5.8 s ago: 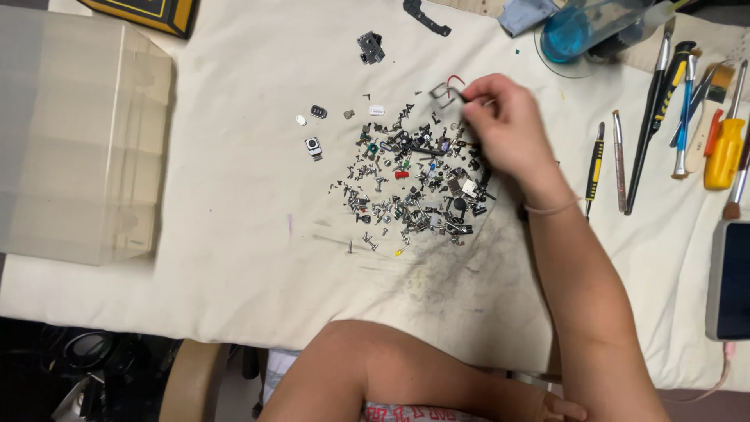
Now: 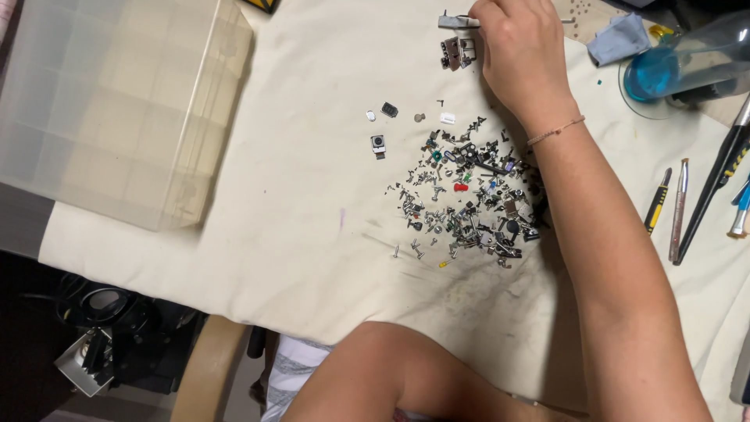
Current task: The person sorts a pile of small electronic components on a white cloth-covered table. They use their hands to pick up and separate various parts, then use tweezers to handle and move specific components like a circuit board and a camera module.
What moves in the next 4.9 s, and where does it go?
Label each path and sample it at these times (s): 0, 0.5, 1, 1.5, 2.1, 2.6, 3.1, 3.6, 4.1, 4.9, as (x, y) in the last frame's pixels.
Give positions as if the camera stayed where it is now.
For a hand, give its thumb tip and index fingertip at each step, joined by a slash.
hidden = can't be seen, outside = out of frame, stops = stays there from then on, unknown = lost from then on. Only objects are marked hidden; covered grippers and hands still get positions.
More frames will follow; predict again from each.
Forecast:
metal tweezers: (478, 20) (529, 49) (638, 127) (640, 129) (631, 127) (630, 130) (636, 132) (635, 133) (651, 130) (636, 122)
small flat gray metal plate: (451, 21) (494, 34) (606, 100) (611, 104) (604, 105) (603, 110) (601, 110) (603, 112) (622, 103) (614, 90)
right hand: (494, 26)/(479, 18) (533, 51)/(523, 38) (632, 124)/(631, 109) (633, 124)/(631, 112) (623, 122)/(621, 109) (632, 131)/(622, 115) (642, 129)/(629, 115) (637, 132)/(628, 118) (649, 126)/(648, 112) (633, 120)/(633, 105)

